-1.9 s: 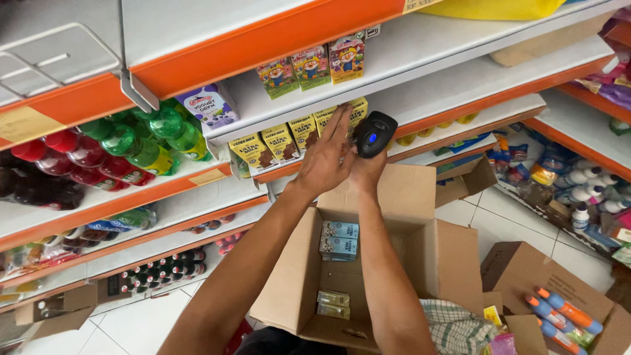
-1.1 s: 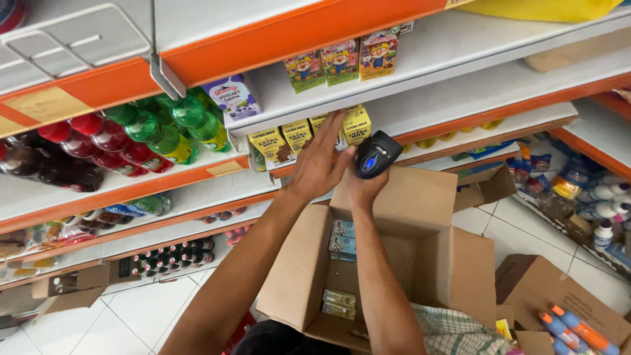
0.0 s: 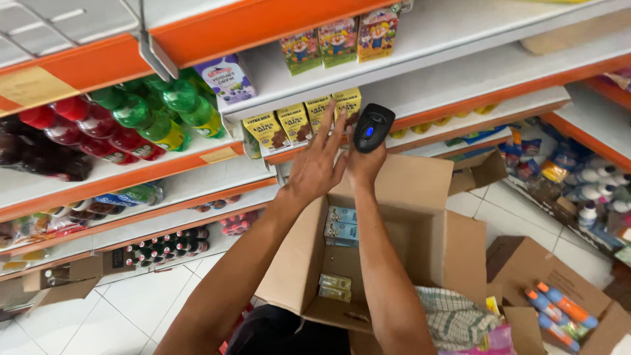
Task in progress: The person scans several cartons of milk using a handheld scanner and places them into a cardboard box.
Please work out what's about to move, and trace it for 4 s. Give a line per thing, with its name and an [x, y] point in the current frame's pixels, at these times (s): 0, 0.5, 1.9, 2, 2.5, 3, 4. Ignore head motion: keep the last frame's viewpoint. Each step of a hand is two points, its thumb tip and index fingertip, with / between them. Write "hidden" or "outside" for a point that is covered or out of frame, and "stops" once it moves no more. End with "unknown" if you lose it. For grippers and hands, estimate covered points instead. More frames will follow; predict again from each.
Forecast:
black handheld barcode scanner: [373, 128] [401, 270] [382, 287] [383, 286] [393, 291] [376, 314] [318, 322]
yellow Ultra Milk carton: [335, 282] [335, 282] [348, 272] [348, 275] [365, 267] [298, 288] [265, 284]
left hand: [345, 155]/[340, 110] [343, 269]/[347, 253] [339, 271]/[333, 267] [340, 273]/[333, 270] [362, 275]/[364, 274] [297, 261]/[322, 267] [293, 268]/[304, 240]
right hand: [349, 128]/[360, 124] [382, 265]/[391, 257] [374, 289]/[390, 287] [377, 289]/[390, 289] [378, 286]/[393, 295] [350, 307]/[360, 298] [294, 332]/[298, 328]

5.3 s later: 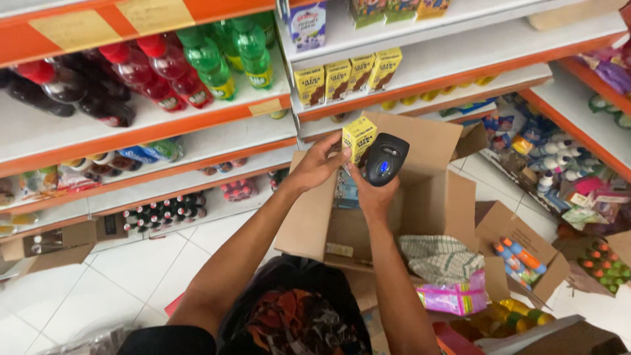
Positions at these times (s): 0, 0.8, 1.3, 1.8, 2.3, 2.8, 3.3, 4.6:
black handheld barcode scanner: [385, 159] [384, 113] [380, 99] [385, 94] [384, 94] [408, 236] [398, 242] [408, 239]
yellow Ultra Milk carton: [359, 138] [373, 81] [371, 61] [370, 51] [375, 47] hidden hidden hidden
yellow Ultra Milk carton: [339, 249] [339, 249] [339, 249] [339, 249] [339, 249] [339, 247] [339, 245] [363, 228]
left hand: [354, 151]/[358, 128] [357, 101]/[364, 65] [356, 92]/[365, 52] [364, 87]/[369, 46] [364, 91]/[371, 44] [363, 229]/[361, 212] [341, 244]/[334, 234] [361, 216]/[364, 236]
right hand: [350, 165]/[366, 159] [356, 111]/[371, 109] [356, 99]/[370, 92] [360, 91]/[376, 84] [358, 92]/[369, 86] [392, 231]/[398, 236] [384, 235]/[398, 239] [391, 235]/[403, 242]

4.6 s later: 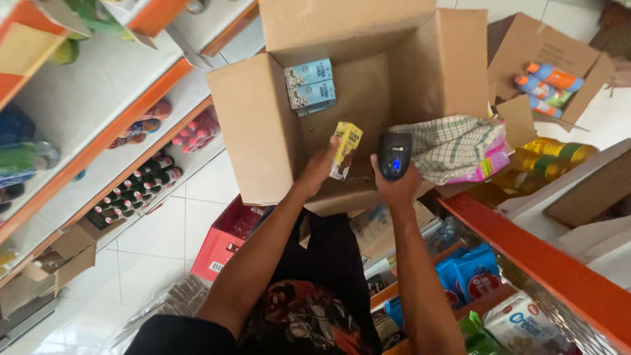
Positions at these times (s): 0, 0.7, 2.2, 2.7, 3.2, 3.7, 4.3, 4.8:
black handheld barcode scanner: [394, 155] [338, 195] [289, 233] [285, 236] [317, 179] [298, 94] outside outside
yellow Ultra Milk carton: [344, 150] [283, 216] [219, 185] [224, 183] [263, 165] [231, 84] outside outside
left hand: [333, 142]/[347, 160] [286, 202]/[294, 180] [228, 197]/[214, 145] [231, 190]/[223, 149] [261, 182]/[264, 144] [234, 130]/[216, 69] [191, 40]/outside [190, 6]/outside
right hand: [373, 158]/[389, 159] [312, 212]/[324, 193] [269, 258]/[280, 249] [266, 259]/[282, 254] [278, 203]/[296, 186] [252, 124]/[269, 99] [209, 1]/outside outside

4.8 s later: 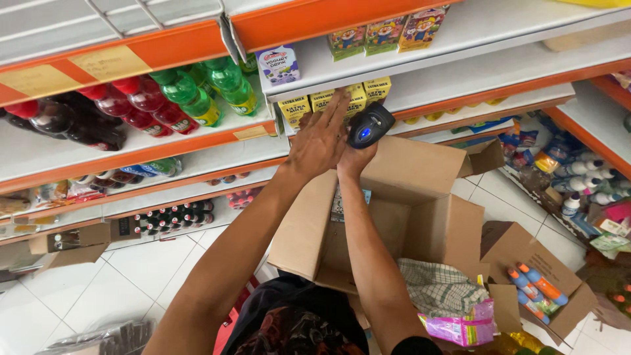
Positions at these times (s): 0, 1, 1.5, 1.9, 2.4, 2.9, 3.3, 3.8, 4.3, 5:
black handheld barcode scanner: [369, 126] [380, 131] [384, 142] [405, 135] [398, 118] [396, 115] [412, 184] [382, 266] [385, 261] [385, 262]
yellow Ultra Milk carton: [353, 101] [350, 101] [364, 114] [377, 107] [372, 96] [371, 92] [373, 95] hidden hidden hidden
light blue Ultra Milk carton: [338, 206] [338, 206] [338, 206] [338, 206] [338, 206] [338, 206] [338, 206] [338, 206] [357, 201] [369, 207]
left hand: [342, 136]/[344, 96] [342, 140]/[342, 94] [351, 146]/[361, 118] [357, 137]/[379, 104] [358, 127]/[370, 87] [359, 126]/[364, 79] [349, 204]/[356, 178] [353, 241]/[354, 220] [347, 214]/[355, 198] [363, 223]/[359, 201]
right hand: [346, 125]/[360, 120] [359, 125]/[365, 123] [362, 136]/[369, 132] [379, 128]/[390, 126] [373, 113]/[382, 111] [370, 107]/[383, 108] [392, 179]/[395, 175] [367, 263]/[384, 262] [370, 258]/[385, 259] [371, 256]/[387, 259]

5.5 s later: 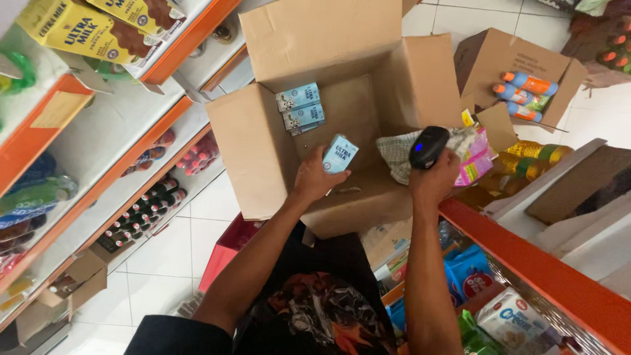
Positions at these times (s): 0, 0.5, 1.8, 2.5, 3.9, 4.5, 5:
black handheld barcode scanner: [428, 147] [335, 181] [260, 194] [217, 250] [357, 226] [490, 190] [458, 165]
light blue Ultra Milk carton: [336, 160] [305, 180] [199, 275] [189, 276] [286, 249] [354, 216] [351, 210]
white and green checked cloth: [404, 155] [320, 145] [262, 201] [223, 248] [325, 225] [449, 180] [437, 150]
left hand: [346, 174]/[321, 142] [324, 189]/[299, 162] [223, 280]/[211, 242] [214, 270]/[186, 254] [292, 249]/[287, 217] [356, 217]/[349, 189] [354, 211]/[346, 183]
right hand: [425, 159]/[440, 150] [317, 187]/[342, 171] [250, 225]/[246, 198] [201, 272]/[210, 249] [330, 237]/[340, 221] [465, 186]/[498, 185] [436, 169]/[462, 165]

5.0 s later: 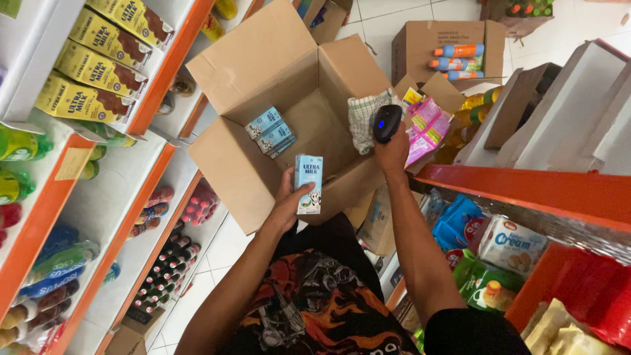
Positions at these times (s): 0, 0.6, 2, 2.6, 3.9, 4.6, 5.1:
black handheld barcode scanner: [386, 123] [354, 186] [298, 204] [292, 191] [228, 1] outside outside
light blue Ultra Milk carton: [309, 184] [305, 182] [275, 135] [257, 150] [190, 0] outside outside
white and green checked cloth: [367, 119] [377, 128] stops
left hand: [312, 186]/[302, 168] [306, 176]/[303, 163] [254, 131]/[269, 115] [244, 145]/[245, 131] [176, 56]/[125, 11] [175, 18]/outside [186, 21]/outside
right hand: [372, 134]/[390, 122] [333, 192]/[338, 188] [281, 221]/[288, 220] [272, 209]/[280, 207] [196, 31]/[208, 9] [182, 9]/outside [188, 10]/outside

